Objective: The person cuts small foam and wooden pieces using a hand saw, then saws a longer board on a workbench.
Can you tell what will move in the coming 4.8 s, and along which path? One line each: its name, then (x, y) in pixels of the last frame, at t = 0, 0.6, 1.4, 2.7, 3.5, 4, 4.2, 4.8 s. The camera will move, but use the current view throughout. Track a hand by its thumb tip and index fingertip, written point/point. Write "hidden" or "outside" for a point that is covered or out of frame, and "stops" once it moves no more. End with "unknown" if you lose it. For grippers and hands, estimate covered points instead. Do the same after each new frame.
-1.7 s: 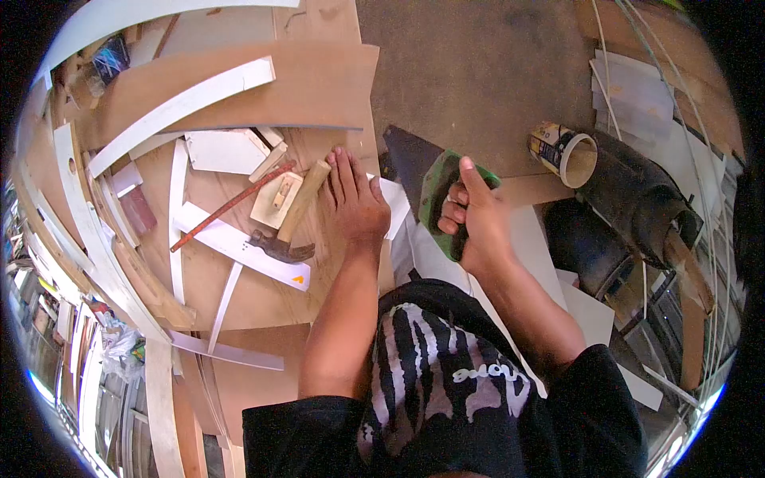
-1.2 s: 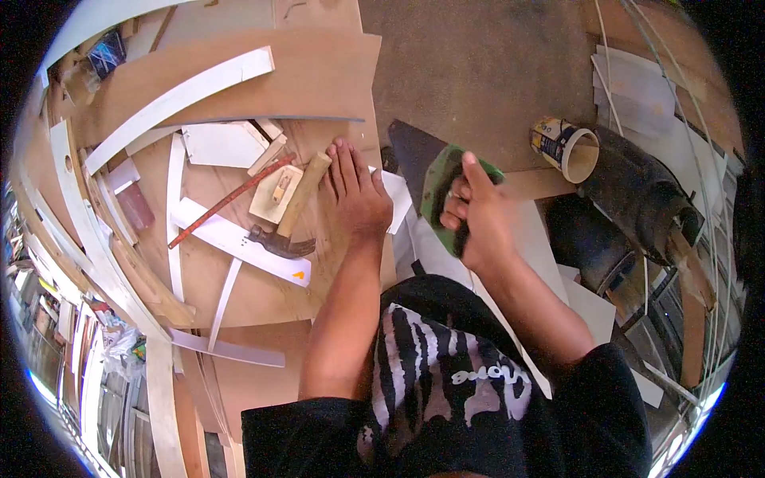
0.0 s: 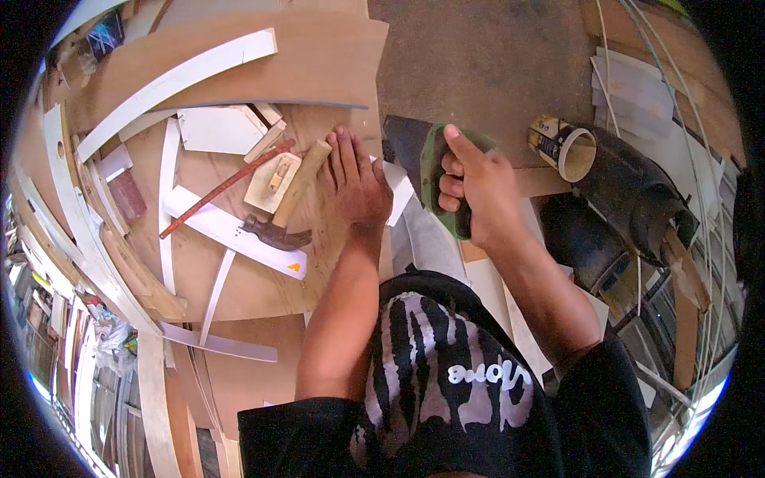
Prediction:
hand saw with green handle: (426, 160) (433, 169) (434, 178) (426, 169) (433, 176) (431, 171) (422, 167) (434, 206)
small white square board piece: (394, 190) (396, 192) (395, 193) (394, 192) (394, 194) (395, 198) (394, 197) (375, 205)
left hand: (378, 160)/(352, 133) (377, 165)/(353, 137) (376, 162)/(355, 134) (380, 158)/(357, 133) (380, 160)/(357, 134) (383, 169)/(365, 141) (381, 161)/(362, 131) (379, 221)/(337, 191)
right hand: (450, 129)/(460, 157) (455, 158)/(463, 184) (460, 160)/(466, 185) (447, 161)/(455, 184) (469, 181)/(469, 209) (457, 173)/(461, 198) (450, 159)/(458, 186) (472, 188)/(470, 213)

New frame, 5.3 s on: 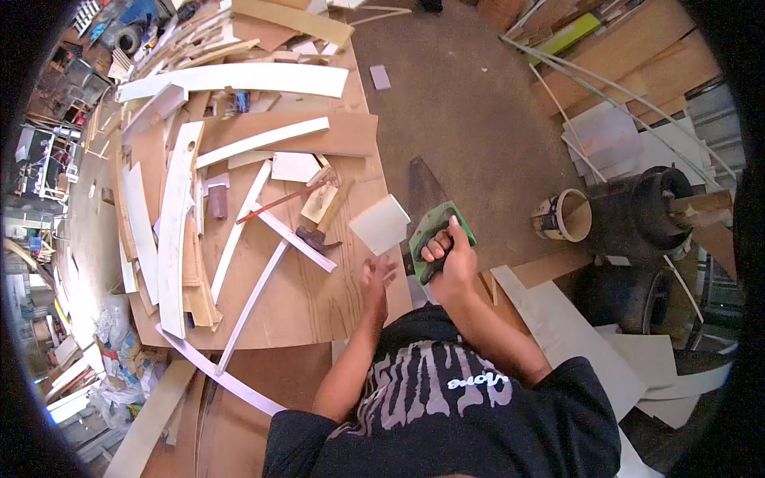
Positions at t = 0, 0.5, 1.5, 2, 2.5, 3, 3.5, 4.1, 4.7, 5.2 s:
hand saw with green handle: (432, 215) (435, 255) (441, 241) (409, 236) (403, 219) (401, 215) (405, 217) (406, 220) (409, 220) (400, 220)
small white square board piece: (380, 225) (403, 264) (410, 266) (406, 271) (406, 263) stops
left hand: (386, 258)/(373, 253) (389, 264)/(377, 246) (400, 266)/(389, 257) (388, 245)/(370, 230) (386, 235)/(367, 222) stops
right hand: (454, 217)/(451, 237) (448, 259)/(453, 281) (450, 231)/(454, 247) (408, 225)/(416, 241) (401, 206)/(411, 221) (401, 208)/(412, 221) (409, 215)/(419, 228) (413, 217)/(421, 231) (416, 215)/(423, 230) (401, 213)/(409, 223)

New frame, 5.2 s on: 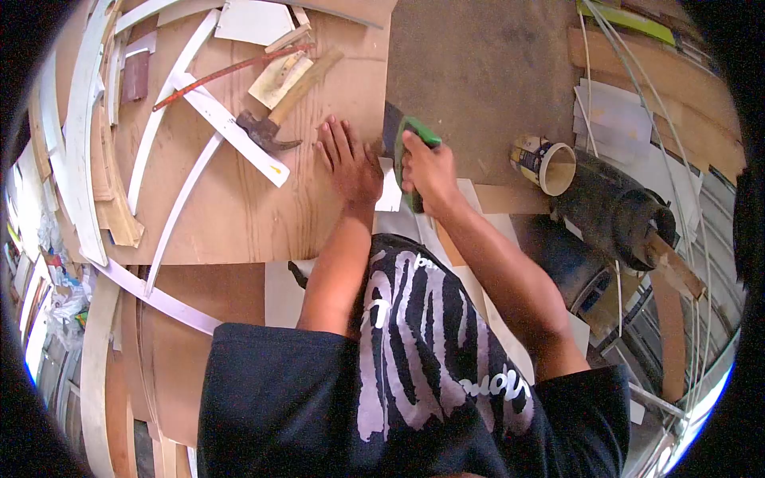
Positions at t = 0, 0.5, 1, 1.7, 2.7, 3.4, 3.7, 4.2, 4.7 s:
hand saw with green handle: (399, 141) (402, 145) (425, 178) (414, 155) (400, 136) (404, 136) (411, 147) (412, 152) (399, 141)
right hand: (404, 130)/(411, 149) (411, 151)/(417, 166) (443, 187)/(448, 209) (418, 154)/(423, 170) (406, 132)/(413, 151) (410, 134)/(419, 152) (420, 152)/(429, 174) (426, 154)/(435, 173) (406, 142)/(412, 159)

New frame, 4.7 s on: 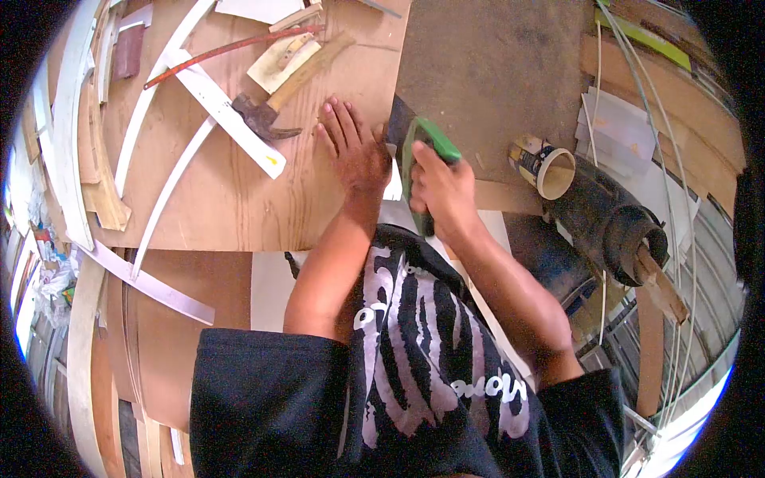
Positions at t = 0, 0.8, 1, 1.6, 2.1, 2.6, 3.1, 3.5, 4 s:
hand saw with green handle: (408, 143) (421, 164) (417, 153) (421, 165) (410, 150) (418, 169) (415, 148) (420, 148) (435, 160)
right hand: (414, 145)/(420, 165) (430, 173)/(436, 192) (424, 161)/(428, 180) (431, 174)/(437, 195) (425, 145)/(435, 167) (436, 160)/(442, 182) (429, 135)/(437, 152) (423, 146)/(432, 168) (449, 151)/(462, 178)

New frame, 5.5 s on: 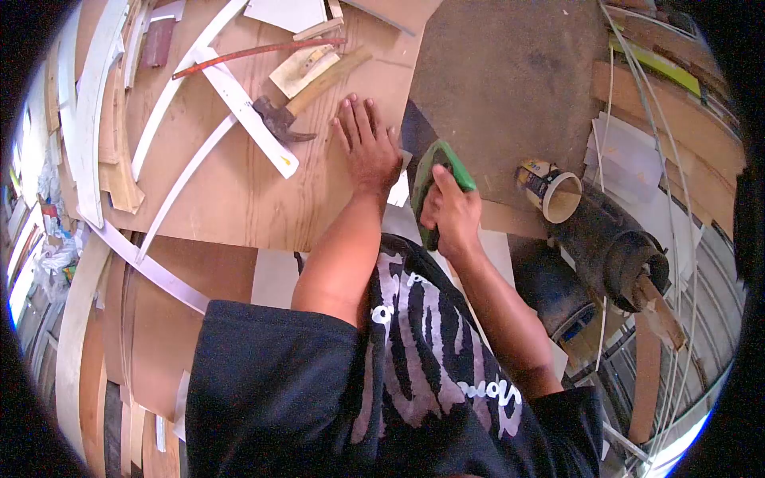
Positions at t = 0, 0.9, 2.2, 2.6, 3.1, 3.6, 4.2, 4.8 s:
hand saw with green handle: (426, 158) (430, 161) (477, 211) (532, 245) (511, 234) (496, 247) (488, 252) (470, 266)
small white square board piece: (399, 182) hidden (380, 187) (358, 213) (345, 188) (356, 173) (394, 151) (391, 151)
right hand: (438, 167)/(443, 190) (440, 165)/(445, 188) (498, 236)/(487, 255) (541, 270)/(528, 285) (500, 266)/(493, 275) (484, 282)/(479, 286) (465, 297)/(460, 294) (449, 327)/(438, 315)

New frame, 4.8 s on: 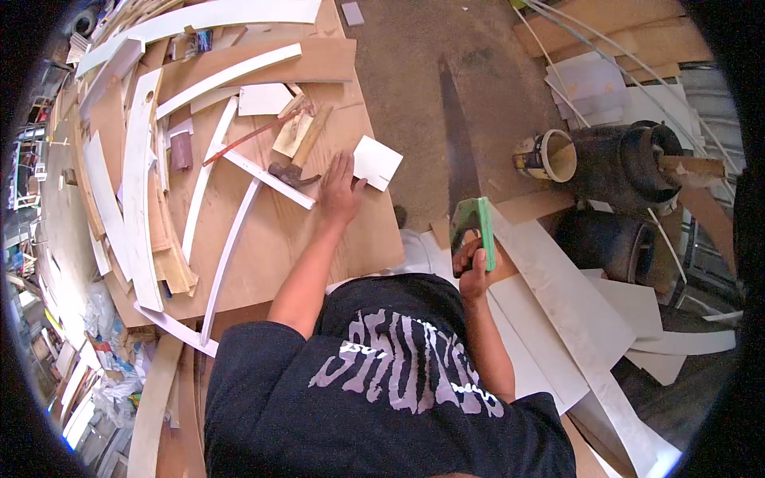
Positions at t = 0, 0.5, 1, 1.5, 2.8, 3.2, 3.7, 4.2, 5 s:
hand saw with green handle: (464, 191) (403, 167) (408, 160) (431, 169) (396, 97) (394, 104) (398, 136) (400, 146) (395, 143)
small white square board piece: (375, 163) (373, 163) (377, 160) (391, 163) (388, 153) (387, 152) (382, 157) stops
left hand: (364, 179)/(351, 155) (358, 156)/(345, 143) (378, 169)/(361, 147) (377, 167)/(378, 147) (375, 135)/(359, 116) (373, 136)/(359, 117) (369, 139)/(360, 121) (368, 136)/(349, 122) (369, 135)/(353, 121)
right hand: (480, 249)/(469, 252) (427, 215)/(423, 223) (430, 209)/(429, 222) (444, 223)/(436, 234) (414, 100)/(418, 118) (414, 111)/(416, 128) (412, 170)/(412, 189) (405, 184)/(402, 199) (398, 180)/(397, 198)

